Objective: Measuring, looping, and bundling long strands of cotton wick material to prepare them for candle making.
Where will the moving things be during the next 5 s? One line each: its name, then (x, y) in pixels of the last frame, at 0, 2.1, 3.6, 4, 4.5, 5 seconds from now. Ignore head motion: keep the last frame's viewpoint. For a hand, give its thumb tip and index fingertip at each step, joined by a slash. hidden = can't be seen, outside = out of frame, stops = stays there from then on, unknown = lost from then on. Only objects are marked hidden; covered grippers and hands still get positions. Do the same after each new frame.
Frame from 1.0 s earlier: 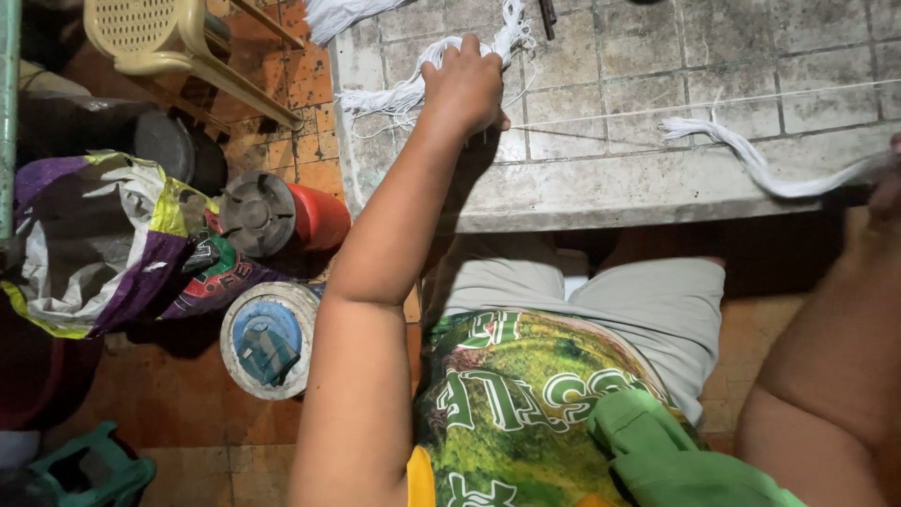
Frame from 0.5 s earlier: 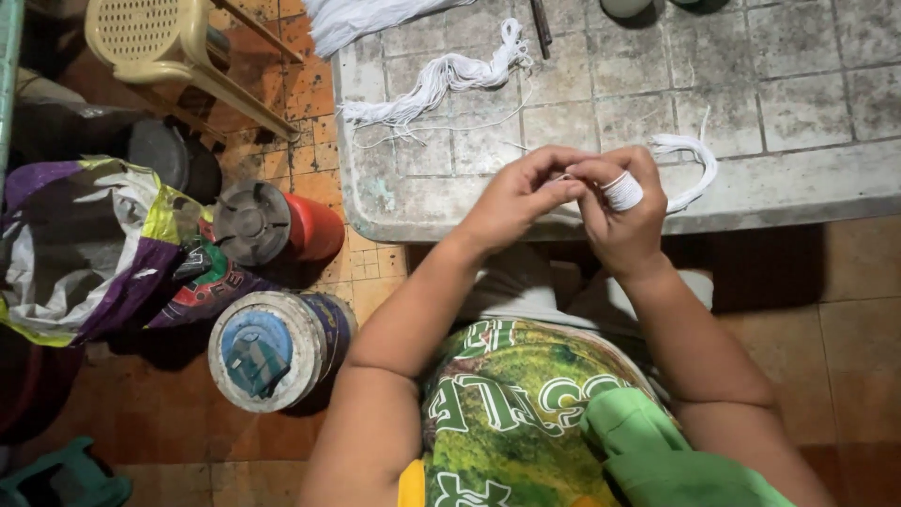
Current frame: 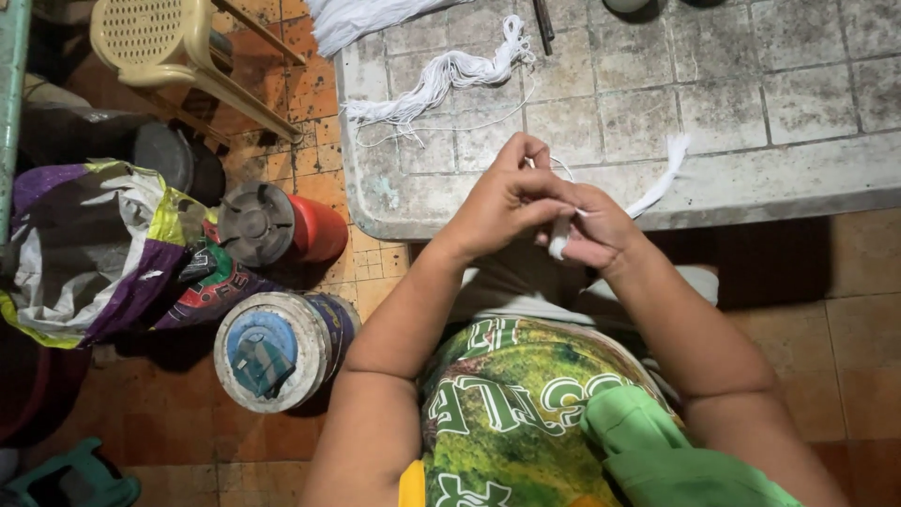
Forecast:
looped hank of white wicks: (641, 206) (790, 143) (741, 179) (744, 189) (738, 198) (756, 203)
left hand: (569, 203)/(571, 191) (438, 126)/(433, 128) (508, 159)/(500, 159) (445, 151)/(442, 159) (434, 163)/(426, 167) (442, 167)/(423, 143)
right hand: (545, 173)/(529, 188) (893, 189)/(860, 130) (716, 125)/(718, 135) (730, 124)/(727, 115) (713, 130)/(708, 120) (789, 112)/(802, 70)

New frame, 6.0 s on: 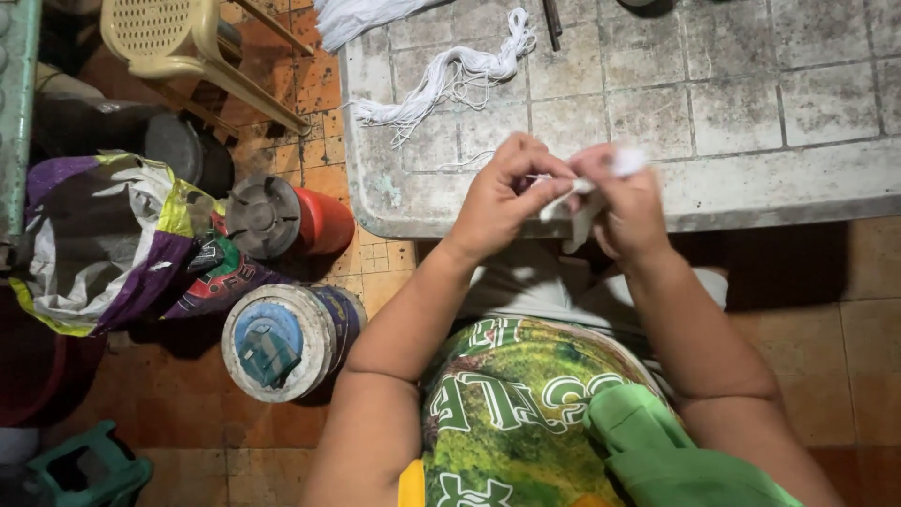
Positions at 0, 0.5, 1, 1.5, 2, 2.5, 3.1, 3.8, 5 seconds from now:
loose bundle of white wick strands: (450, 65) (450, 65) (450, 65) (450, 65) (450, 65) (451, 74) (471, 133) (462, 142) (491, 92)
looped hank of white wicks: (591, 204) (609, 188) (611, 183) (597, 195) (640, 190) (791, 129) (707, 161) (703, 150) (676, 220)
left hand: (570, 187)/(574, 172) (552, 169)/(553, 155) (551, 167)/(547, 160) (555, 168)/(557, 159) (595, 205)/(604, 205) (508, 73)/(491, 57) (527, 141)/(526, 132) (487, 151)/(495, 126) (469, 153)/(476, 147)
right hand: (581, 173)/(582, 167) (565, 177)/(569, 172) (555, 166)/(563, 161) (630, 148)/(615, 173) (597, 211)/(601, 141) (767, 121)/(776, 93) (579, 128)/(563, 114) (722, 106)/(707, 120) (699, 131)/(701, 133)

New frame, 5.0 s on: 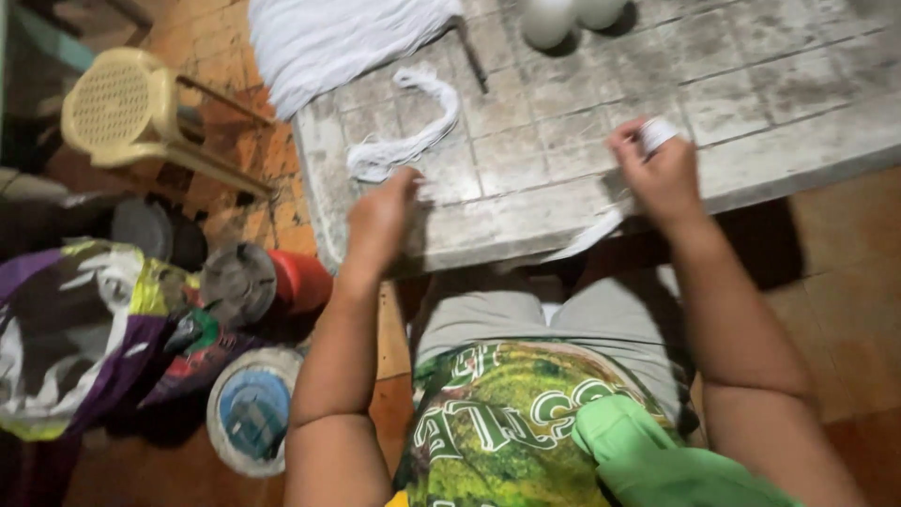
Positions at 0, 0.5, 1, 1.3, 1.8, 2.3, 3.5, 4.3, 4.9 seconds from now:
looped hank of white wicks: (612, 223) (636, 202) (631, 208) (624, 214) (631, 212) (687, 161) (534, 217) (583, 220) (537, 241)
left hand: (416, 192)/(423, 185) (392, 199)/(392, 194) (381, 199)/(377, 202) (361, 217)/(356, 223) (364, 216)/(354, 218) (385, 197)/(376, 184) (505, 212)/(504, 207) (516, 216)/(514, 212) (530, 208)/(532, 195)
right hand: (613, 144)/(616, 145) (627, 128)/(627, 134) (633, 130)/(635, 103) (610, 143)/(606, 120) (619, 143)/(620, 123) (624, 153)/(631, 133) (505, 216)/(503, 213) (515, 225)/(523, 211) (574, 239)/(554, 153)

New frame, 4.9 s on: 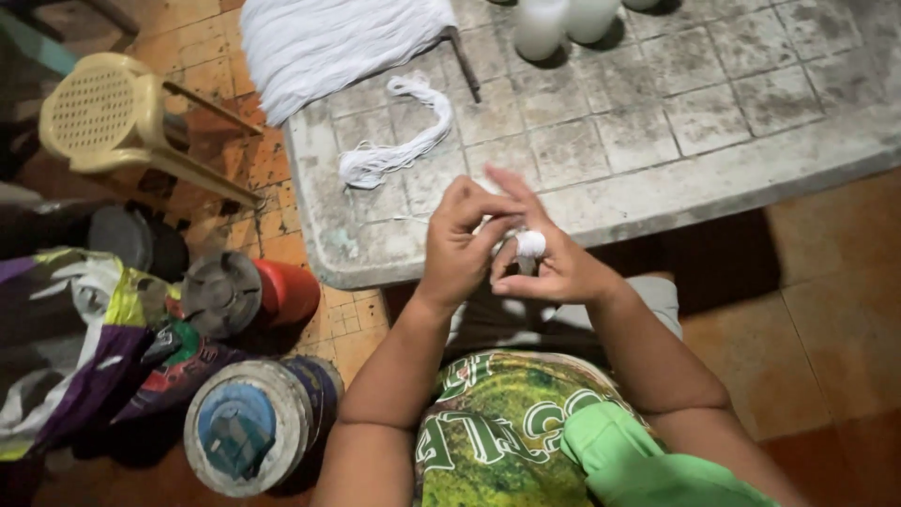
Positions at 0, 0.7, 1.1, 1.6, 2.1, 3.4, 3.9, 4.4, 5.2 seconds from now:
loose bundle of white wick strands: (420, 144) (424, 177) (406, 172) (408, 167) (410, 168) (405, 135) stops
looped hank of white wicks: (529, 246) (640, 180) (558, 184) (526, 184) (530, 190) (563, 218) (635, 189) (814, 218) (614, 186)
left hand: (522, 214)/(524, 202) (452, 193)/(447, 188) (440, 201)/(439, 186) (461, 207)/(455, 194) (461, 205)/(457, 198) (554, 180)/(550, 168) (440, 179)/(449, 140) (104, 188)/(96, 154) (397, 196)/(398, 202)
right hand: (565, 244)/(545, 161) (591, 163)/(602, 137) (517, 194)/(518, 187) (497, 197)/(499, 188) (495, 209)/(496, 199) (562, 170)/(562, 167) (675, 126)/(674, 119) (796, 257)/(811, 181) (598, 160)/(600, 161)

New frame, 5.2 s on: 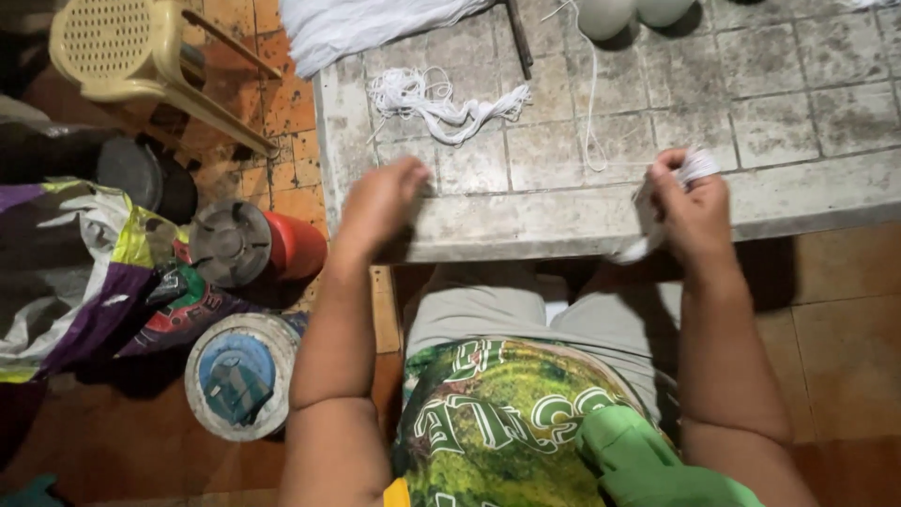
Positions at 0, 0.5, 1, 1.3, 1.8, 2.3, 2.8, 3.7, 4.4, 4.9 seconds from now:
looped hank of white wicks: (669, 197) (600, 190) (688, 208) (714, 175) (714, 177) (748, 200) (620, 253) (577, 236) (626, 220) (609, 258)
left hand: (432, 178)/(431, 183) (539, 202)/(553, 202) (376, 175)/(379, 176) (379, 191)/(377, 187) (404, 185)/(396, 186) (410, 177)/(397, 155) (565, 223)/(571, 178) (556, 211)/(555, 203) (566, 219)/(563, 211) (569, 230)/(573, 219)
right hand: (657, 166)/(659, 168) (559, 201)/(562, 201) (680, 165)/(684, 172) (684, 162)/(688, 169) (684, 160)/(688, 167) (737, 162)/(774, 146) (567, 226)/(573, 197) (560, 219)/(563, 217) (579, 217)/(580, 216) (690, 226)/(681, 234)

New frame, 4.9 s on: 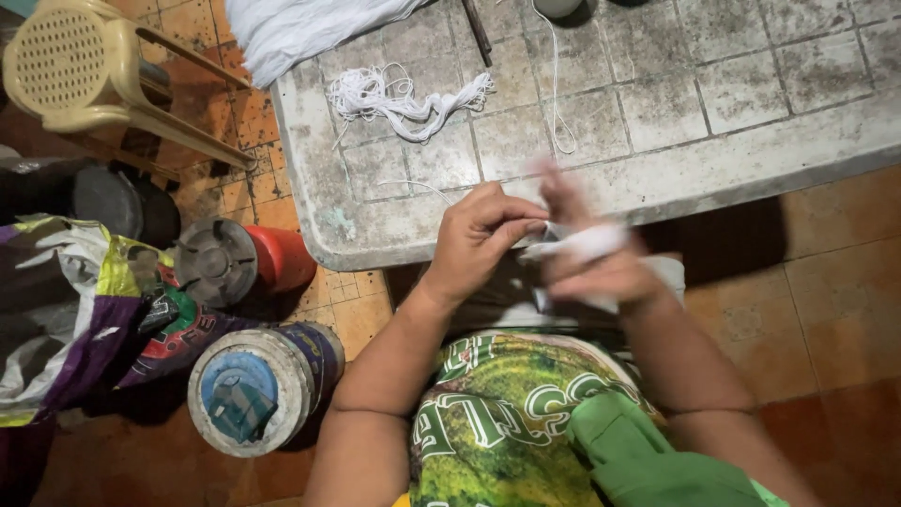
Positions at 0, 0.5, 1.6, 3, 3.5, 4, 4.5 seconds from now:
looped hank of white wicks: (584, 244) (686, 170) (637, 196) (645, 212) (612, 212) (636, 202) (562, 224)
single white wick strand: (555, 85) (557, 97) (504, 181) (537, 169) (496, 178) (451, 187) (418, 197)
left hand: (536, 222)/(539, 211) (476, 205)/(478, 187) (340, 198)/(335, 214) (368, 196)/(345, 188) (532, 235)/(538, 198) (513, 216)/(513, 207) (509, 219)/(507, 214)
right hand: (661, 204)/(652, 213) (580, 153)/(588, 136) (664, 144)/(668, 150) (706, 149)/(740, 124) (517, 242)/(514, 215) (525, 211)/(531, 184) (514, 228)/(518, 224)

